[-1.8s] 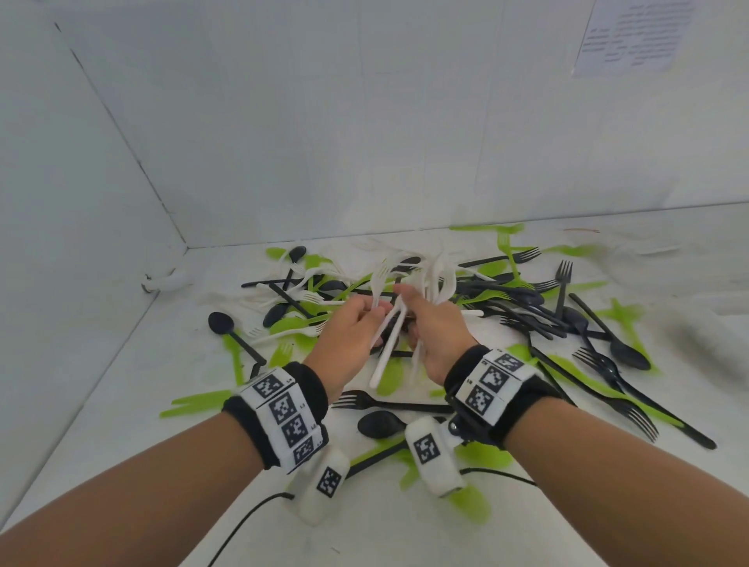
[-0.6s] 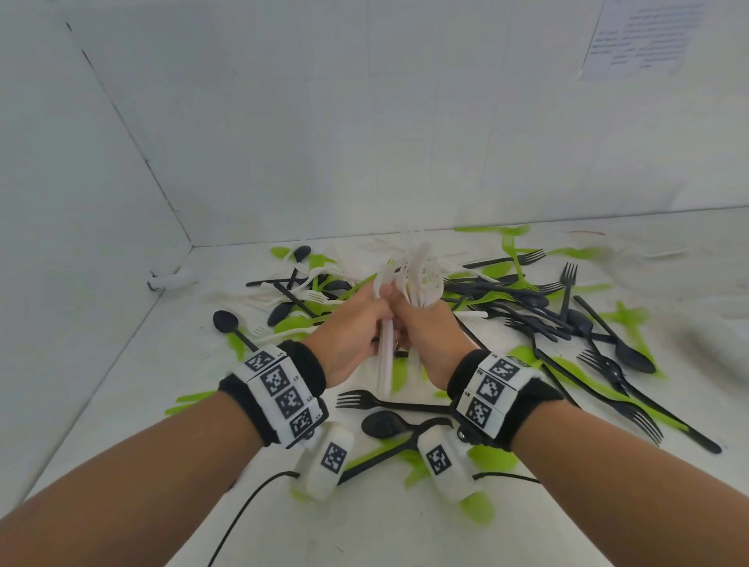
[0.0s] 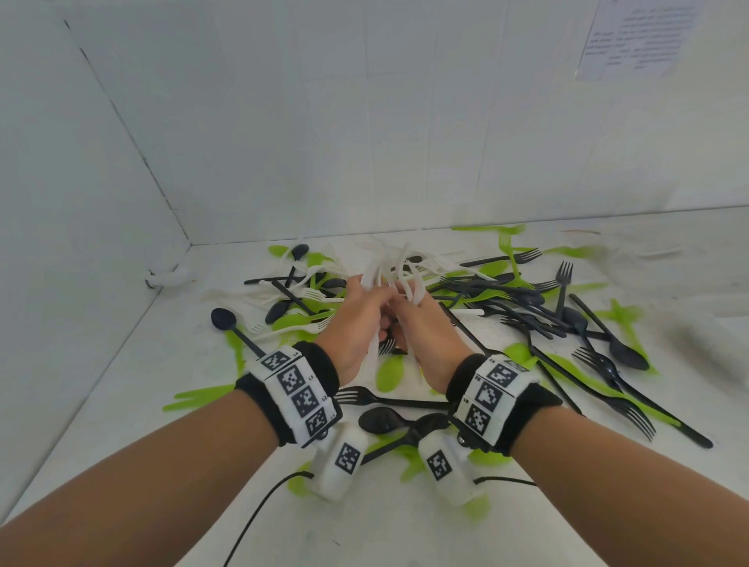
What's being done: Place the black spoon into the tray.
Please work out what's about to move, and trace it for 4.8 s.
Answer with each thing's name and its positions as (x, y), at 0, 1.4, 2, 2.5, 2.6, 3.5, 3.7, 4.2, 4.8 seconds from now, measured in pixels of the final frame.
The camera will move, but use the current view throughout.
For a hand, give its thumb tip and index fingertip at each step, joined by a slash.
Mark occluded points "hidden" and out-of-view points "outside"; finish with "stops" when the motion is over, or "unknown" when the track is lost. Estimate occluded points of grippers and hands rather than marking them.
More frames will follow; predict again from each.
stack of white plastic forks: (386, 302) (370, 310) (378, 313) (375, 314) (375, 314) (365, 305) (363, 308) (352, 297) (429, 292)
left hand: (395, 289)/(389, 281) (367, 274)/(367, 274) (377, 284)/(378, 277) (374, 271)/(375, 269) (372, 268)/(372, 269) (360, 261)/(365, 256) (354, 250)/(362, 255) (351, 266)/(353, 259) (406, 296)/(406, 279)
right hand: (389, 295)/(374, 294) (382, 299)/(362, 305) (402, 282)/(379, 299) (380, 272)/(385, 254) (383, 275)/(381, 259) (367, 303)/(366, 273) (369, 306)/(365, 277) (359, 303)/(352, 309) (455, 297)/(443, 281)

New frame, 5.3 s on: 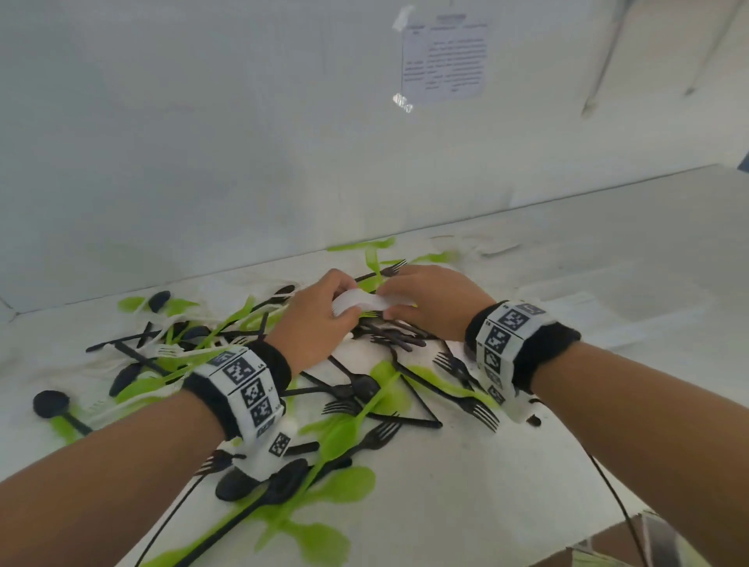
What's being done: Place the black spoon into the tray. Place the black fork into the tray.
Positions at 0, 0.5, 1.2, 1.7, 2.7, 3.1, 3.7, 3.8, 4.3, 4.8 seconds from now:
stack of white plastic forks: (367, 302) (486, 250) (514, 235) (501, 237) (498, 249) (499, 253) (509, 249) (513, 248) (504, 245) (505, 247)
left hand: (358, 306)/(357, 290) (471, 257)/(470, 244) (495, 241)/(490, 227) (479, 240)/(480, 245) (479, 238)/(478, 246) (478, 240)/(478, 245) (485, 255)/(479, 247) (485, 255)/(478, 247) (483, 255)/(479, 247) (476, 232)/(460, 227)
right hand: (385, 308)/(379, 292) (504, 258)/(494, 249) (535, 236)/(522, 234) (524, 248)/(522, 249) (513, 253)/(506, 259) (511, 255)/(506, 250) (509, 243)/(514, 225) (521, 229)/(533, 228) (514, 248)/(524, 248) (489, 223)/(484, 208)

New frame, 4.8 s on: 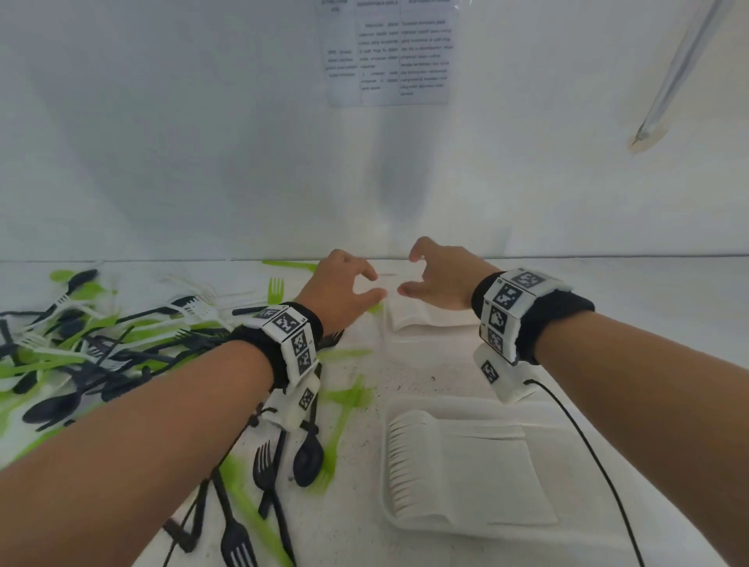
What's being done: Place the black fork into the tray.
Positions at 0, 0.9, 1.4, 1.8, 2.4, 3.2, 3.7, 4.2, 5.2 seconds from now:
bunch of white plastic forks: hidden (206, 331) (215, 325) (212, 326) (79, 355) (147, 391) (137, 403) (81, 345) (99, 390)
bunch of white plastic forks: hidden hidden hidden hidden (165, 319) (208, 328) (165, 367) (186, 343) (186, 296)
green plastic fork: hidden (318, 310) (304, 299) (273, 292) (210, 306) (210, 306) (210, 306) (210, 306) hidden
left hand: (386, 292)/(376, 278) (208, 343)/(216, 323) (216, 326)/(220, 318) (211, 320)/(213, 316) (84, 349)/(85, 355) (142, 395)/(177, 380) (131, 399)/(132, 394) (87, 360)/(89, 383) (80, 410)/(100, 394)
right hand: (397, 286)/(412, 260) (265, 348)/(286, 334) (320, 310)/(330, 308) (296, 283)/(293, 279) (179, 329)/(194, 321) (211, 355)/(225, 331) (147, 410)/(173, 368) (194, 353)/(203, 352) (189, 309)/(201, 308)

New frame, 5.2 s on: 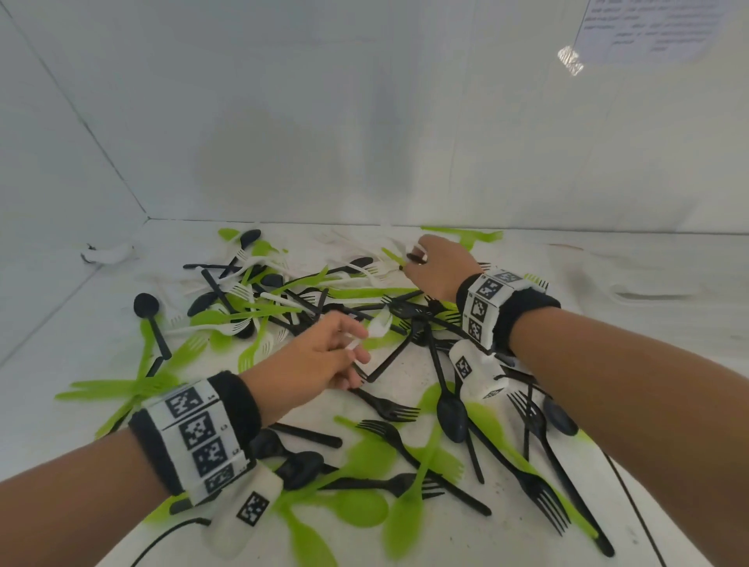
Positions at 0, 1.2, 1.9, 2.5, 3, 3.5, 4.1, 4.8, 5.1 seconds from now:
bunch of white plastic forks: (365, 333) (271, 298) (250, 289) (232, 333) (235, 326) (223, 290) (139, 322) (203, 298) (182, 279)
bunch of white plastic forks: (404, 251) (332, 273) (346, 261) (305, 287) (275, 281) (274, 271) (229, 277) (243, 295) (239, 279)
left hand: (352, 350)/(365, 337) (270, 304)/(271, 311) (259, 287)/(245, 310) (224, 338)/(235, 327) (224, 337)/(232, 313) (212, 297)/(217, 298) (139, 327)/(129, 335) (190, 298)/(208, 292) (167, 282)/(175, 275)
right hand: (408, 265)/(417, 264) (327, 274)/(346, 293) (335, 277)/(341, 289) (315, 308)/(315, 308) (270, 280)/(282, 298) (281, 285)/(286, 289) (243, 290)/(251, 296) (268, 307)/(247, 314) (260, 286)/(244, 300)

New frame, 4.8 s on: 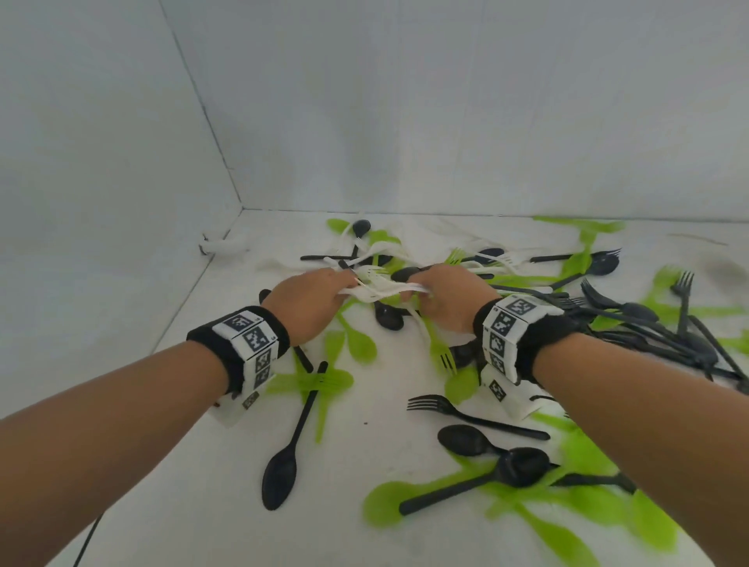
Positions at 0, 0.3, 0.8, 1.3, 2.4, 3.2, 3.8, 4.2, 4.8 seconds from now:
bunch of white plastic forks: (357, 290) (342, 270) (295, 246) (277, 268) (253, 331) (313, 291) (301, 252) (292, 270) (277, 245)
bunch of white plastic forks: (400, 286) (398, 269) (374, 289) (390, 307) (322, 272) (332, 247) (340, 249) (331, 262) (351, 225)
left hand: (348, 289)/(358, 284) (329, 273)/(331, 265) (302, 244)/(303, 241) (290, 285)/(281, 278) (247, 343)/(248, 335) (291, 292)/(298, 286) (299, 269)/(289, 268) (290, 290)/(282, 284) (294, 257)/(285, 247)
right hand: (427, 298)/(406, 306) (421, 277)/(405, 291) (409, 292)/(402, 299) (419, 296)/(408, 304) (325, 294)/(331, 293) (338, 267)/(339, 266) (347, 267)/(351, 259) (340, 275)/(338, 280) (337, 236)/(338, 246)

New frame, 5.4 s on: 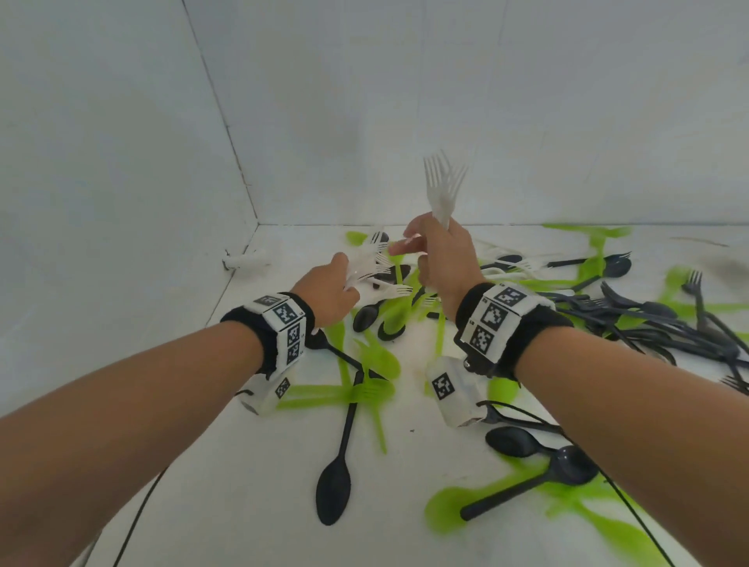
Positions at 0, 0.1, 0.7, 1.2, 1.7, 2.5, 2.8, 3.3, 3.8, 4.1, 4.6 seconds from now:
bunch of white plastic forks: (360, 271) (370, 283) (368, 262) (443, 280) (571, 308) (651, 324) (641, 317) (618, 302) (590, 328) (598, 293) (624, 304)
bunch of white plastic forks: (442, 205) (439, 222) (494, 247) (493, 273) (625, 295) (718, 297) (697, 285) (692, 281) (696, 292) (663, 309) (677, 312)
left hand: (355, 287)/(344, 276) (364, 294)/(352, 282) (366, 276)/(355, 270) (465, 284)/(466, 273) (605, 299)/(609, 308) (682, 313)/(687, 331) (675, 302)/(681, 311) (648, 310)/(649, 332) (610, 359)/(598, 368) (637, 312)/(618, 304) (642, 318)/(629, 317)
right hand: (417, 223)/(412, 236) (416, 235)/(416, 253) (477, 251)/(475, 276) (477, 282)/(461, 267) (612, 309)/(585, 309) (700, 287)/(701, 291) (659, 281)/(652, 292) (661, 274)/(659, 287) (705, 260)/(700, 273) (665, 284)/(651, 292) (666, 291)/(655, 299)

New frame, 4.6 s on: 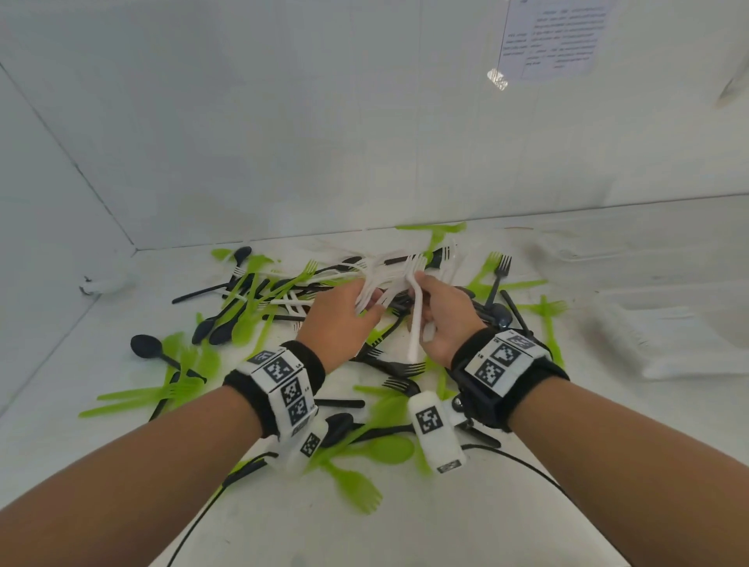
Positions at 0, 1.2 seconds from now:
bunch of white plastic forks: (372, 290) (353, 297)
right hand: (415, 276)/(406, 283) (431, 267)/(421, 278)

